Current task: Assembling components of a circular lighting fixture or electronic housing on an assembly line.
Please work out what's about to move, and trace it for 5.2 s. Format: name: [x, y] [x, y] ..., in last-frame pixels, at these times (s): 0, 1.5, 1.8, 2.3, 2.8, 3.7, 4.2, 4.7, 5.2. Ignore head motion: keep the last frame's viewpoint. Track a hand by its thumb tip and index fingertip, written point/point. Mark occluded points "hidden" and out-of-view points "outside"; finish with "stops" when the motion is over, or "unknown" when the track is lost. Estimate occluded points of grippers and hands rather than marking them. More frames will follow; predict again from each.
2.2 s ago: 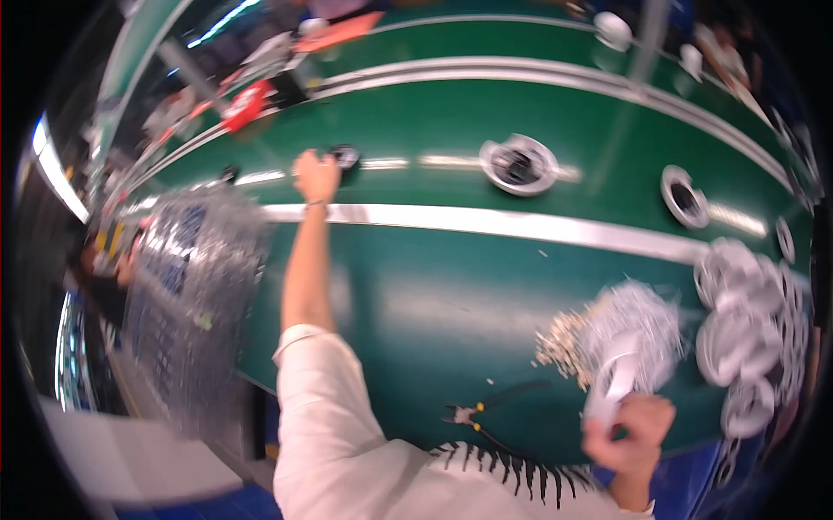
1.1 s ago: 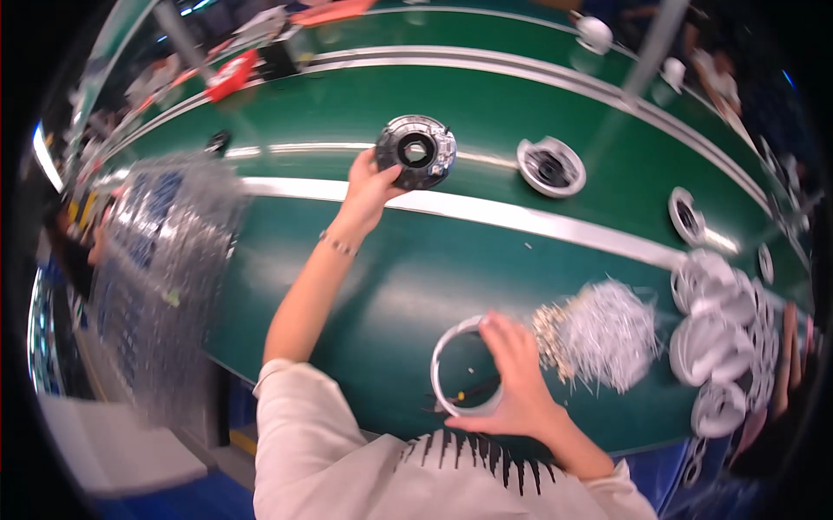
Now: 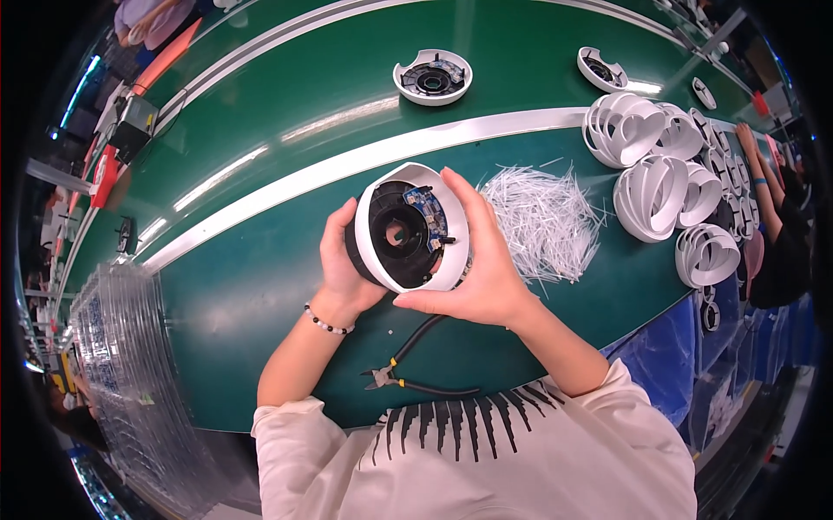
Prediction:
black round base with circuit board: [397, 234] [445, 212] [458, 212] [451, 215] [427, 85] stops
white plastic housing ring: [411, 230] [458, 206] [468, 207] [453, 216] [427, 84] stops
left hand: [347, 197]/[404, 186] [364, 178]/[397, 162] [381, 173]/[420, 167] [395, 183]/[443, 189] [336, 106]/[314, 106] [415, 255]/[414, 252] [421, 260]/[429, 251] [427, 255]/[430, 248] [442, 239]/[437, 236]
right hand: [405, 300]/[450, 173] [428, 267]/[429, 234] [435, 269]/[455, 246] [474, 242]/[491, 200] [491, 234]/[520, 179] [474, 241]/[475, 212] [485, 222]/[487, 198] [483, 219]/[479, 196] [504, 202]/[499, 183]

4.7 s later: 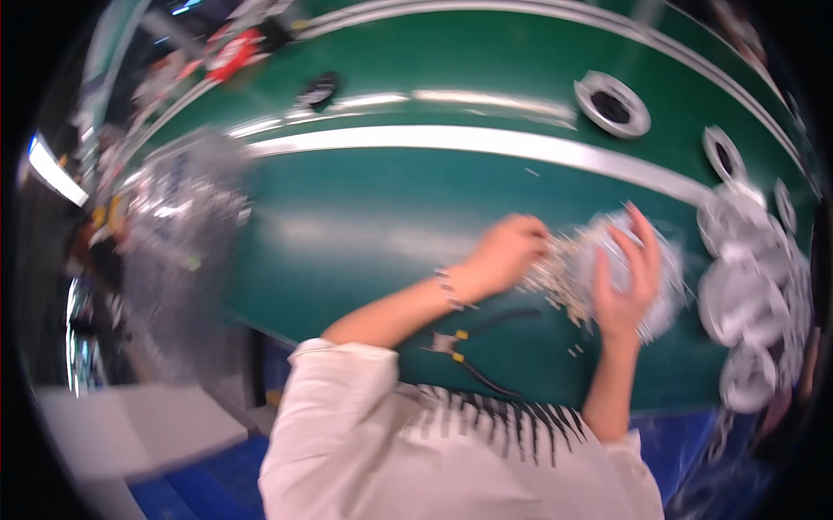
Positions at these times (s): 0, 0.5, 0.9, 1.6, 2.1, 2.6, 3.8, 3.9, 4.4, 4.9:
black round base with circuit board: [319, 91] [319, 91] [319, 91] [319, 91] [319, 91] [319, 91] [319, 91] [319, 91] [485, 99] [501, 176]
white plastic housing ring: hidden hidden hidden hidden hidden hidden [746, 304] [746, 304] [740, 303] [515, 312]
left hand: [536, 257]/[542, 252] [558, 249]/[554, 245] [562, 237]/[562, 228] [423, 298]/[424, 286] [237, 411]/[230, 413] unknown
right hand: [605, 249]/[614, 227] [627, 244]/[631, 225] [629, 240]/[634, 220] [467, 319]/[455, 298] [364, 369]/[342, 359] [349, 364]/[308, 339] [582, 338]/[587, 326] [592, 343]/[598, 331] [735, 293]/[744, 297] [475, 367]/[483, 366]

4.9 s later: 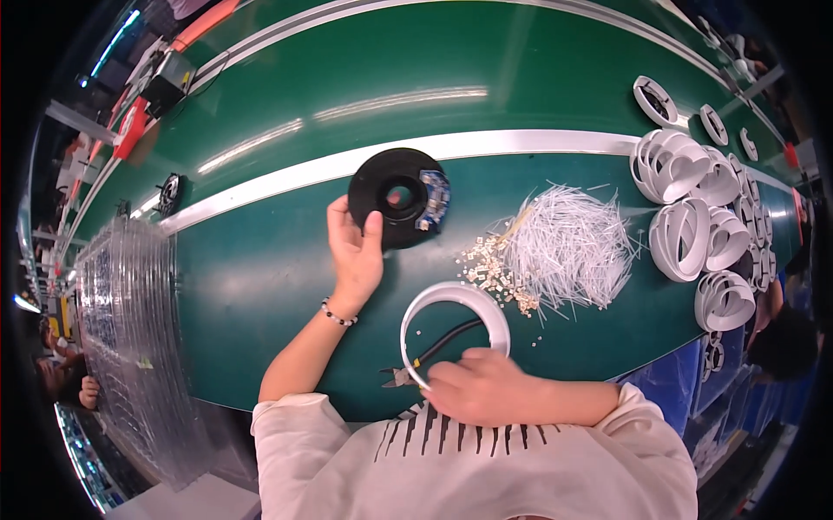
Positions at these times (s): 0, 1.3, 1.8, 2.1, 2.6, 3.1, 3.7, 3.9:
black round base with circuit board: [398, 198] [435, 269] [435, 274] [436, 266] [550, 219] [390, 109] [417, 102] [417, 102]
white plastic housing ring: [454, 335] [450, 275] [435, 279] [438, 267] [577, 223] [404, 103] [418, 99] [418, 99]
white plastic housing ring: [681, 239] [681, 239] [681, 239] [681, 239] [681, 239] [681, 239] [649, 244] [449, 329]
left hand: [378, 213]/[360, 193] [380, 215]/[451, 218] [392, 231]/[447, 228] [390, 230]/[449, 223] [413, 179]/[463, 158] [383, 81]/[398, 85] [293, 121]/[277, 113] [301, 126]/[291, 121]
right hand: [438, 392]/[445, 388] [429, 322]/[486, 191] [409, 323]/[465, 222] [407, 304]/[481, 208] [441, 258]/[539, 171] [671, 254]/[679, 254] [640, 292]/[650, 287] [482, 371]/[486, 364]

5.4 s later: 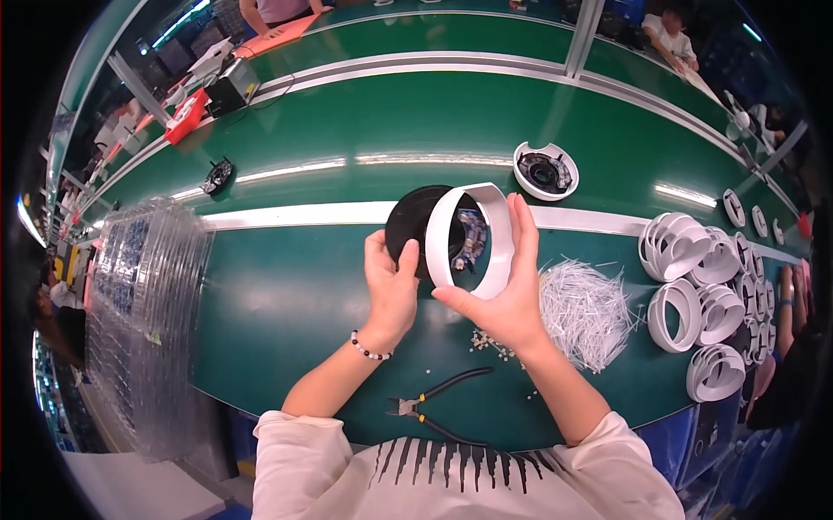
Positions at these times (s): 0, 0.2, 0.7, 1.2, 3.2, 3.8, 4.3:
black round base with circuit board: [433, 231] [457, 233] [442, 245] [452, 278] [609, 167] stops
white plastic housing ring: [470, 243] [467, 238] [437, 251] [441, 275] [609, 167] stops
white plastic housing ring: [674, 316] [674, 316] [674, 316] [674, 316] [456, 324] hidden hidden
left hand: [418, 241]/[404, 226] [454, 280]/[432, 218] [393, 214]/[443, 212] [370, 223]/[452, 230] [344, 141]/[340, 143] [563, 199]/[565, 201] [502, 170]/[517, 174]
right hand: [435, 293]/[526, 199] [431, 288]/[525, 197] [425, 305]/[476, 195] [434, 331]/[464, 215] [397, 368]/[415, 368] [352, 341]/[361, 325] [367, 367]/[393, 275]

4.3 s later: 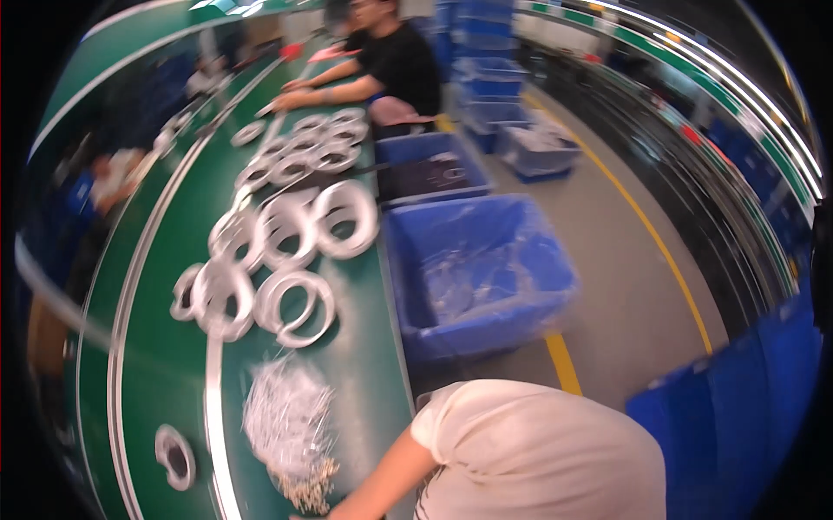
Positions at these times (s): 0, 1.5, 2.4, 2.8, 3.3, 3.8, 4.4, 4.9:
black round base with circuit board: hidden outside outside outside outside outside outside [198, 498]
white plastic housing ring: hidden outside outside outside outside outside outside [197, 494]
left hand: [193, 463]/[196, 444] outside/[233, 509] outside outside outside outside [221, 515]/[226, 487] [189, 514]/[190, 498]
right hand: outside outside/[210, 507] outside outside outside outside/[195, 514] [284, 486]/[262, 499] [293, 380]/[278, 379]

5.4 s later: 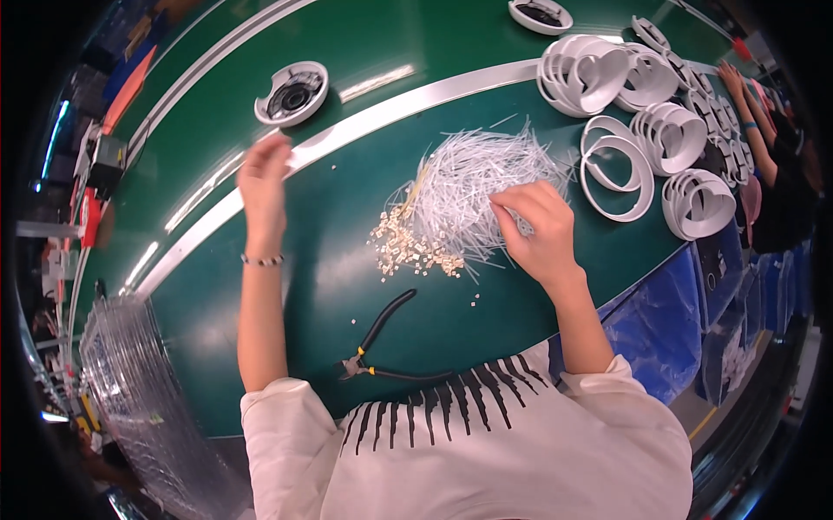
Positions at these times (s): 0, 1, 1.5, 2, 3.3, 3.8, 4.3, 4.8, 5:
left hand: [288, 148]/[282, 138] [408, 196]/[402, 196] [374, 237]/[367, 232] unknown
right hand: [502, 205]/[500, 201] [497, 197]/[495, 192] [482, 188]/[480, 185] [468, 167]/[468, 158] [384, 353]/[376, 350] [391, 312]/[399, 315] [376, 290]/[394, 295] [371, 370]/[363, 367] [369, 384]/[344, 373]

